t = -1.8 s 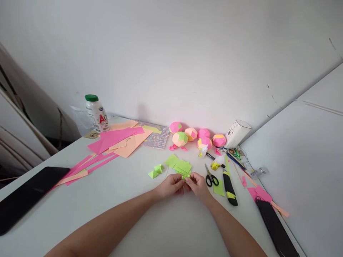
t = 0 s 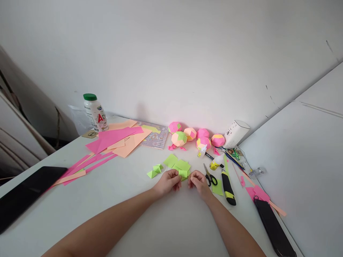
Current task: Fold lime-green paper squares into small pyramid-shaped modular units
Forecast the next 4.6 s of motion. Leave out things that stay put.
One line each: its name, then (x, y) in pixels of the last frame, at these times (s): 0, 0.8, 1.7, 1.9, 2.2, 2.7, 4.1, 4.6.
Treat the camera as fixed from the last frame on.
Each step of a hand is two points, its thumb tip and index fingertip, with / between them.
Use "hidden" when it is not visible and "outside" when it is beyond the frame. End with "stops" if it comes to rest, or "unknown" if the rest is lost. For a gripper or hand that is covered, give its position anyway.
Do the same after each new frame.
left hand: (184, 176)/(178, 180) (184, 176)/(179, 180) (183, 173)/(182, 179) (183, 172)/(182, 176) (183, 175)/(184, 173) (186, 180)/(188, 173) (184, 183)/(186, 175) (184, 176)/(181, 178)
right hand: (190, 178)/(191, 181) (189, 178)/(190, 177) (186, 181)/(188, 180) (184, 182)/(185, 181) (185, 181)/(184, 180) (185, 179)/(187, 180) stops

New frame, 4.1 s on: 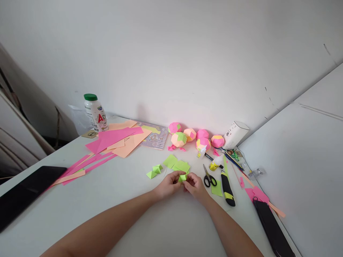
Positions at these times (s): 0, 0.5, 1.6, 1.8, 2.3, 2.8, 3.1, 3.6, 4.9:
left hand: (183, 183)/(185, 175) (184, 177)/(181, 179) (183, 175)/(179, 179) (183, 177)/(181, 180) (184, 179)/(181, 185) (183, 179)/(179, 185) (184, 178)/(181, 177) (184, 179)/(181, 181) (184, 179)/(180, 183)

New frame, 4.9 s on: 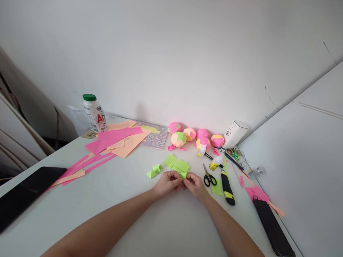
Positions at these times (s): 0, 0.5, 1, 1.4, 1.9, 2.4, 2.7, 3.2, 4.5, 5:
lime-green folded paper pyramid unit: (183, 176) (184, 175) (185, 179) (187, 176) (184, 178) (182, 178) (183, 176) (183, 176) (145, 180) (146, 180)
left hand: (184, 179)/(180, 182) (185, 180)/(181, 183) (184, 184)/(180, 187) (182, 178)/(179, 180) (184, 178)/(177, 179) (182, 173)/(182, 177) (182, 173)/(180, 177) (182, 174)/(178, 179) (184, 221)/(183, 225) (185, 197)/(188, 193)
right hand: (184, 181)/(186, 184) (185, 179)/(187, 183) (184, 183)/(183, 182) (187, 180)/(186, 181) (186, 182)/(188, 185) (185, 181)/(182, 178) (187, 178)/(184, 180) (188, 177)/(187, 181) (150, 178)/(149, 182) (172, 199)/(168, 203)

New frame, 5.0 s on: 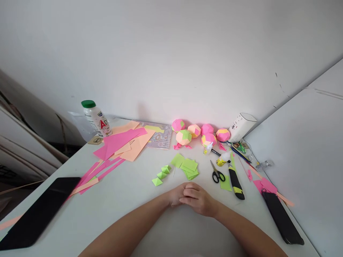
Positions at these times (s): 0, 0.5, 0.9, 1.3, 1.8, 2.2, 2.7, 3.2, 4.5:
left hand: (196, 196)/(198, 193) (196, 195)/(201, 190) (199, 190)/(201, 190) (198, 186)/(200, 188) (199, 186)/(201, 189) (198, 188)/(200, 190) (198, 187)/(200, 188) (198, 189)/(201, 186) (191, 173)/(201, 185)
right hand: (184, 200)/(181, 204) (187, 201)/(184, 201) (190, 200)/(185, 201) (189, 198)/(185, 199) (189, 200)/(184, 202) (189, 200)/(184, 202) (188, 198)/(183, 200) (190, 195)/(184, 197) (192, 173)/(191, 166)

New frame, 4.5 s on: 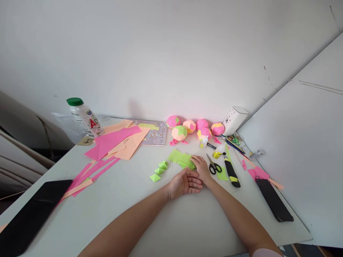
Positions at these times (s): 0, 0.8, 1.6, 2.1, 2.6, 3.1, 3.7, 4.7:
lime-green paper square: (186, 160) (187, 161) (191, 159) (184, 163) (188, 165) (191, 171) stops
left hand: (188, 166)/(199, 176) (190, 167)/(198, 176) (188, 167)/(193, 170) (187, 163)/(185, 165) (187, 164)/(189, 170) stops
right hand: (189, 166)/(188, 160) (191, 167)/(190, 164) (198, 163)/(197, 160) (192, 172)/(191, 169) (192, 171)/(192, 176) (193, 170)/(193, 172) (191, 170)/(192, 174) (192, 172)/(192, 177)

